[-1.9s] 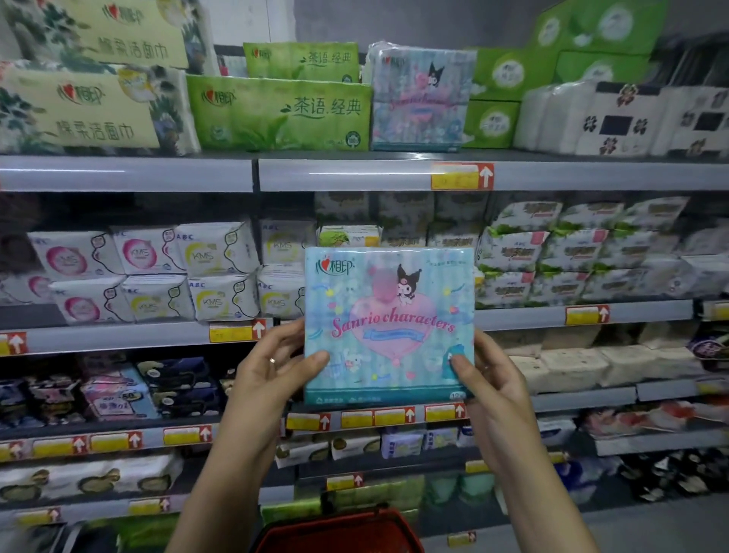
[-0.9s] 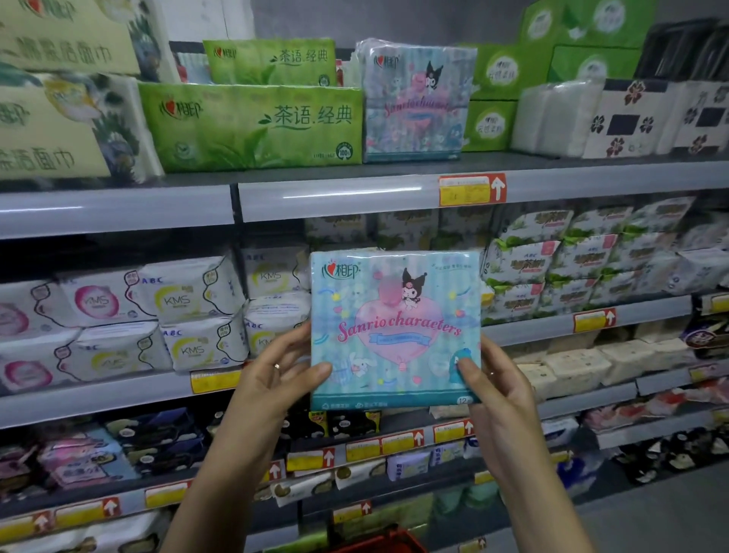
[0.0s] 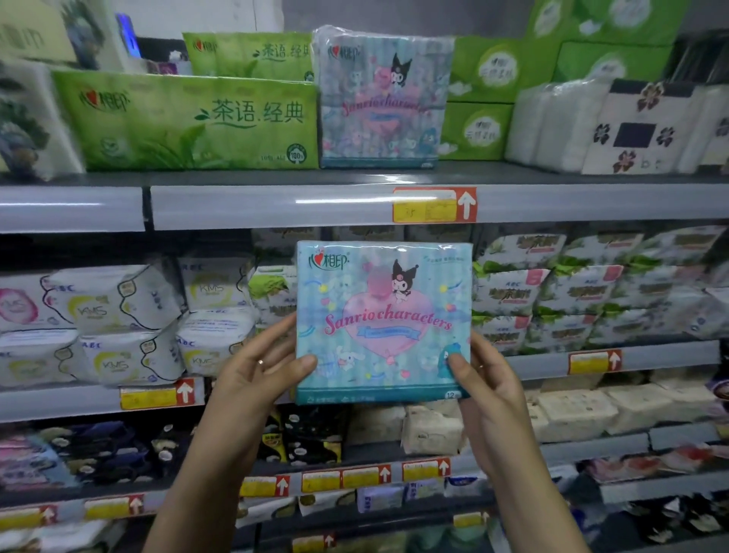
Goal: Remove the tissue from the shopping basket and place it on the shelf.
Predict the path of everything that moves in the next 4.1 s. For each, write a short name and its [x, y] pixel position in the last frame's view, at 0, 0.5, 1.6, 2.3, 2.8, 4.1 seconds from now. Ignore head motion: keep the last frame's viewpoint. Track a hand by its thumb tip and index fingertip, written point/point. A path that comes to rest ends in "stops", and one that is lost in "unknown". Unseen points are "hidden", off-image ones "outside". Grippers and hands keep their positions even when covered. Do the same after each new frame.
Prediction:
blue Sanrio characters tissue pack: [384, 323] [412, 297] [402, 250] [435, 49] [398, 66] [392, 111]
left hand: [316, 375]/[310, 314] [367, 343]/[340, 308] [349, 313]/[336, 260] [361, 81]/[357, 77] [341, 88]/[351, 85] [341, 133]/[344, 133]
right hand: [452, 361]/[444, 325] [485, 330]/[460, 299] [491, 298]/[450, 259] [533, 81]/[501, 80] [453, 100]/[448, 85] [438, 129]/[434, 126]

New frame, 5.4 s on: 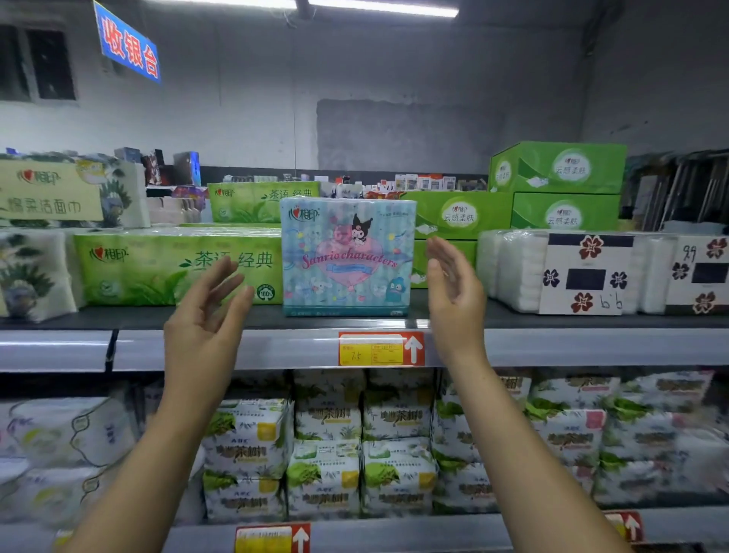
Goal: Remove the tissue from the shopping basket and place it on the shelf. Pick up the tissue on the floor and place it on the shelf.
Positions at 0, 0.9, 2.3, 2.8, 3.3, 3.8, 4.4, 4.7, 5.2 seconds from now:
left hand: [247, 289]/[234, 255] [151, 491]/[165, 454] outside outside outside outside outside outside outside
right hand: [427, 261]/[428, 237] [384, 458]/[370, 427] outside outside outside outside outside outside outside

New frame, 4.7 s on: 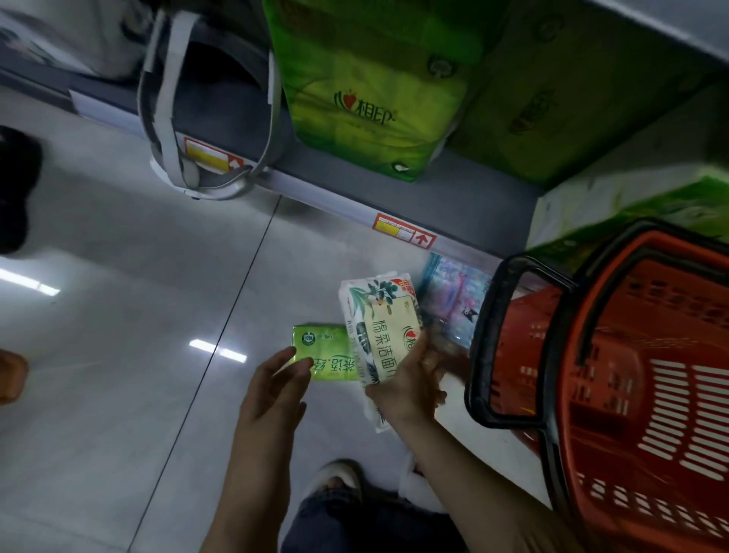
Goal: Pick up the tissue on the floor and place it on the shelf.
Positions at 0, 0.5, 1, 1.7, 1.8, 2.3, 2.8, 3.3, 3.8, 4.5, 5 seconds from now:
cream leaf-print face towel pack: [387, 342] [328, 366] hidden hidden hidden hidden hidden hidden hidden hidden hidden
left hand: [312, 371]/[304, 343] [285, 363]/[216, 323] unknown
right hand: [367, 387]/[428, 328] [319, 442]/[394, 326] unknown

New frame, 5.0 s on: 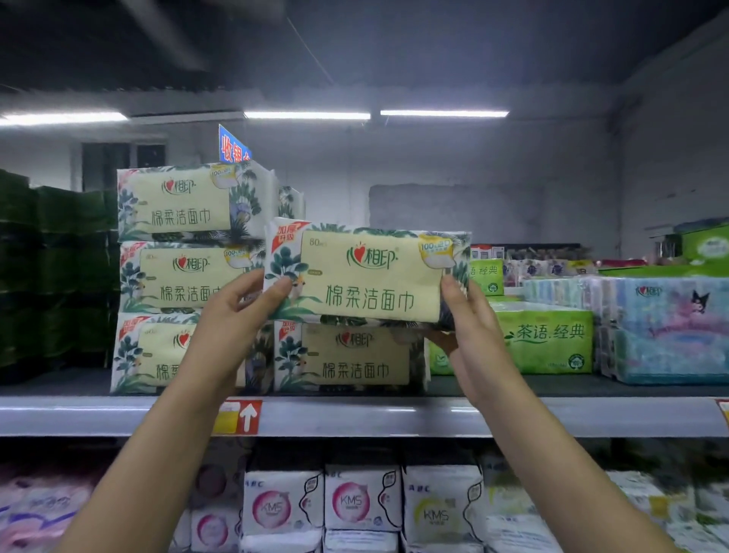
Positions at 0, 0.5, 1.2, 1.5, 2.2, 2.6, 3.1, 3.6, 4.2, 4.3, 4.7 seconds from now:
cream leaf-print face towel pack: [368, 275] [350, 266] [353, 274] [354, 278] [354, 278] [354, 278] [354, 278] [354, 278] hidden hidden hidden
left hand: [290, 275]/[292, 266] [292, 275]/[297, 282] [304, 306]/[281, 278] [299, 335]/[272, 303] [320, 519]/[288, 468] outside/[290, 552] outside outside outside outside outside
right hand: [442, 274]/[444, 265] [410, 254]/[412, 240] [400, 279]/[431, 261] [435, 306]/[445, 287] [485, 472]/[487, 423] outside/[478, 513] outside outside outside outside outside

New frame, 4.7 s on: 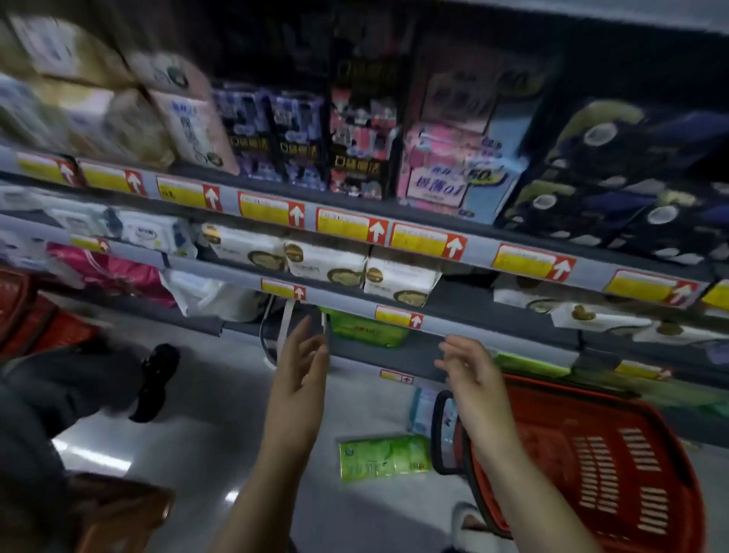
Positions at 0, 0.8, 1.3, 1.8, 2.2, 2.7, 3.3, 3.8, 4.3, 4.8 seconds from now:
long green tissue pack: [384, 457] [384, 457] [384, 457] [383, 465] [371, 454] [347, 440] [361, 430] [394, 453] [720, 424] outside
left hand: [326, 345]/[317, 313] [334, 453]/[325, 435] [342, 466]/[328, 456] [348, 468]/[346, 464] [332, 449]/[329, 453] [303, 432]/[294, 433] [293, 432]/[276, 435] [280, 473]/[255, 476] [579, 500]/[501, 420] outside
right hand: [445, 356]/[438, 339] [400, 452]/[409, 437] [413, 450]/[428, 450] [418, 457]/[421, 457] [410, 456]/[412, 451] [395, 440]/[398, 438] [436, 423]/[436, 415] [513, 435]/[515, 427] outside outside

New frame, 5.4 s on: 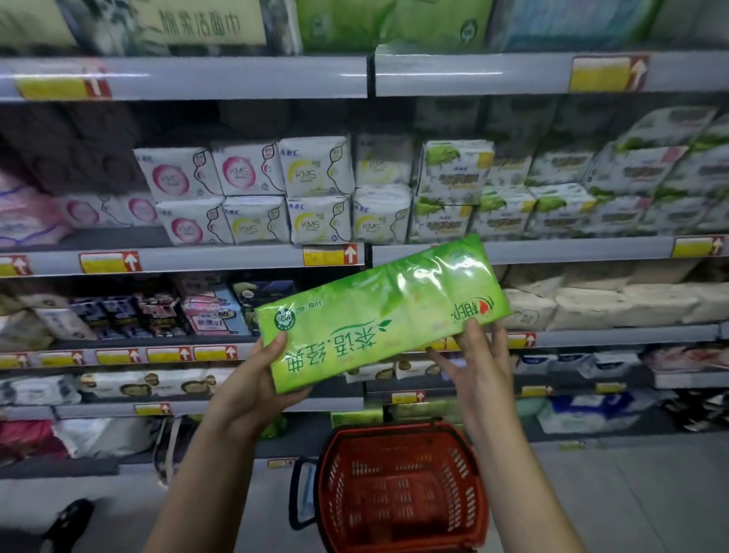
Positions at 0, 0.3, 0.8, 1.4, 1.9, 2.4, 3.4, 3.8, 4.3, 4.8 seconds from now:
long green tissue pack: [383, 314] [435, 259] [435, 215] [409, 185] [391, 230] [428, 238] [449, 48] outside outside outside
left hand: [292, 333]/[299, 328] [365, 305]/[357, 306] [383, 287]/[372, 281] [301, 222]/[273, 211] [300, 219]/[301, 209] [336, 238]/[328, 224] [319, 77]/[325, 84] outside outside outside/[290, 24]
right hand: [469, 324]/[484, 296] [425, 332]/[418, 304] [412, 299]/[419, 263] [474, 231]/[472, 189] [469, 197]/[468, 156] [532, 217]/[536, 210] [577, 25]/[572, 27] outside outside [490, 2]/outside

